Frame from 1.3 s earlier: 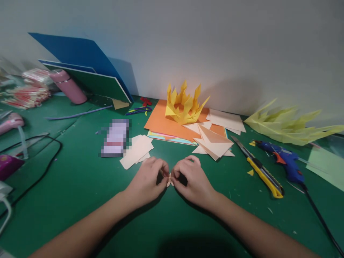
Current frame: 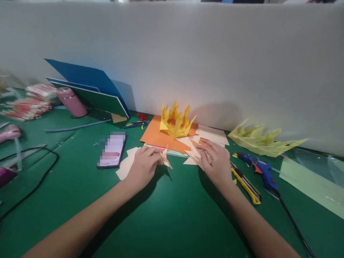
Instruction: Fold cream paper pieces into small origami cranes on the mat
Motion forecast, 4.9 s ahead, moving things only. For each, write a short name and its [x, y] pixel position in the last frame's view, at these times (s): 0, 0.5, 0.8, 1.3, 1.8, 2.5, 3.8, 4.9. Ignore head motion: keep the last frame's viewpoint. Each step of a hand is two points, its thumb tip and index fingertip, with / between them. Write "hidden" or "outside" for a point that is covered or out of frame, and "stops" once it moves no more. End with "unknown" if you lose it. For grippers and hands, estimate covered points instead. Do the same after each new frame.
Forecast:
small cream origami crane: [165, 157] [162, 147] stops
square cream paper sheet: hidden hidden hidden hidden [192, 160] [195, 169] [164, 186] [165, 189]
folded cream paper triangle: [196, 150] [196, 150] [194, 150] [193, 149] [193, 152] [194, 157] [188, 156] [188, 156]
left hand: [156, 157]/[161, 166] [154, 147]/[159, 152] [158, 154]/[162, 152] [143, 151]/[146, 145] [122, 147]/[122, 140] [176, 179]/[168, 162] [163, 171]/[161, 172] [167, 177]/[163, 172]
right hand: [203, 152]/[196, 150] [203, 154]/[197, 153] [196, 157]/[196, 155] [186, 156]/[186, 142] [186, 168]/[184, 151] [207, 170]/[190, 151] [194, 173]/[184, 160] [174, 200]/[164, 202]

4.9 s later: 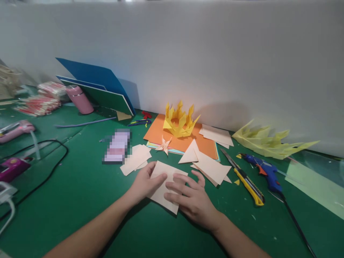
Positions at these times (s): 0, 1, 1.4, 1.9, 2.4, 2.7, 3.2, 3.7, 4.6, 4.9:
square cream paper sheet: [167, 186] [176, 186] [177, 187] [178, 184] [178, 184] [180, 185] [180, 186] [180, 188] [172, 186] [172, 186]
left hand: [169, 173]/[165, 169] [172, 178]/[171, 178] [173, 186]/[172, 181] [177, 187]/[171, 184] [177, 186]/[171, 183] [179, 190]/[173, 180] [177, 188]/[170, 187] [175, 190]/[180, 185] [167, 187]/[175, 183] [166, 186]/[174, 183]
right hand: [175, 196]/[165, 198] [182, 180]/[186, 183] [183, 182]/[191, 167] [178, 187]/[184, 167] [181, 182]/[186, 166] [182, 182]/[187, 166] [182, 181]/[181, 173] [183, 179]/[183, 181] [177, 185]/[174, 189] [174, 196]/[175, 189]

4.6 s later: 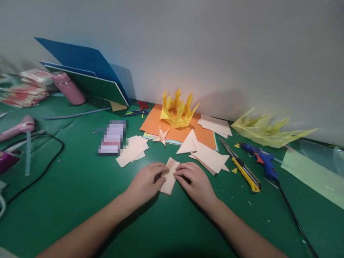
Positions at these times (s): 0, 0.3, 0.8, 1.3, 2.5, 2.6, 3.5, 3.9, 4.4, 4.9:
square cream paper sheet: [169, 176] [169, 176] [169, 177] [170, 177] [171, 166] [173, 164] [168, 166] [171, 168] stops
left hand: [165, 177]/[172, 174] [163, 177]/[172, 174] [163, 177]/[171, 173] [163, 177]/[171, 174] [161, 169]/[163, 164] [160, 166]/[162, 161] [157, 169]/[162, 172] [164, 177]/[162, 179] [161, 168]/[163, 172] [165, 174]/[160, 175]
right hand: [175, 175]/[171, 179] [171, 186]/[173, 179] [170, 184]/[177, 181] [179, 172]/[174, 175] [187, 167]/[183, 168] [188, 166]/[184, 162] [179, 174]/[172, 175] [180, 172]/[179, 179] [183, 171]/[177, 174] [181, 173]/[180, 171]

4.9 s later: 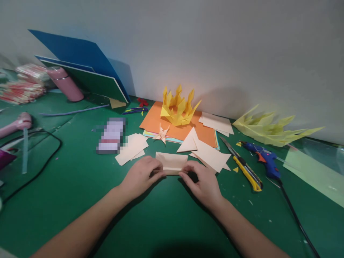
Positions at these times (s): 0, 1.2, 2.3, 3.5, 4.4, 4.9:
left hand: [165, 173]/[160, 174] [168, 177]/[162, 180] [163, 173]/[160, 178] [165, 174]/[166, 179] [155, 188]/[166, 185] [144, 178]/[156, 183]
right hand: [181, 171]/[181, 170] [185, 182]/[178, 184] [187, 180]/[176, 179] [185, 180]/[177, 177] [183, 186]/[172, 179] [191, 184]/[178, 181]

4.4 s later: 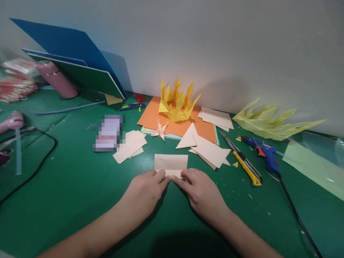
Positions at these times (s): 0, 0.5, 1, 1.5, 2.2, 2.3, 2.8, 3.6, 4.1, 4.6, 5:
square cream paper sheet: [171, 166] [171, 168] [171, 166] [171, 166] [171, 166] [170, 166] [171, 167] [173, 171] [174, 180] [173, 177] [172, 180]
left hand: [155, 185]/[165, 182] [143, 176]/[155, 180] [159, 174]/[158, 177] [158, 174]/[158, 175] [166, 175]/[159, 171] [164, 175]/[159, 170] [151, 174]/[161, 175] [158, 173]/[166, 159] [161, 177]/[169, 177] [167, 178]/[170, 172] [167, 181]/[170, 175]
right hand: [183, 182]/[171, 176] [191, 180]/[178, 178] [186, 185]/[169, 176] [186, 185]/[169, 175] [184, 184]/[169, 176] [185, 184]/[169, 176] [189, 178]/[179, 182] [188, 173]/[188, 152] [182, 182]/[173, 174] [183, 175]/[176, 179] [179, 178]/[177, 186]

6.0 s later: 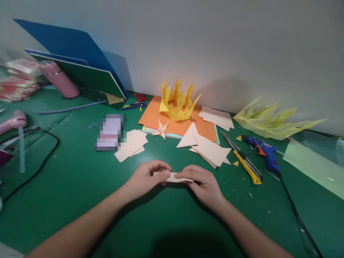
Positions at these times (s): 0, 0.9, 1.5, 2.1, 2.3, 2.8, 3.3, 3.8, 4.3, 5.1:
left hand: [170, 171]/[170, 173] [174, 181]/[174, 183] [172, 181]/[172, 184] [171, 180]/[172, 183] [171, 183]/[172, 185] [170, 168]/[167, 169] [174, 179]/[172, 163] [172, 176]/[163, 166] [178, 178]/[169, 167] [173, 177]/[173, 169]
right hand: [186, 176]/[173, 179] [175, 179]/[176, 184] [175, 179]/[175, 186] [179, 179]/[177, 184] [180, 181]/[176, 185] [182, 175]/[177, 176] [182, 175]/[180, 171] [178, 179]/[180, 182] [174, 178]/[177, 178] [178, 174]/[181, 176]

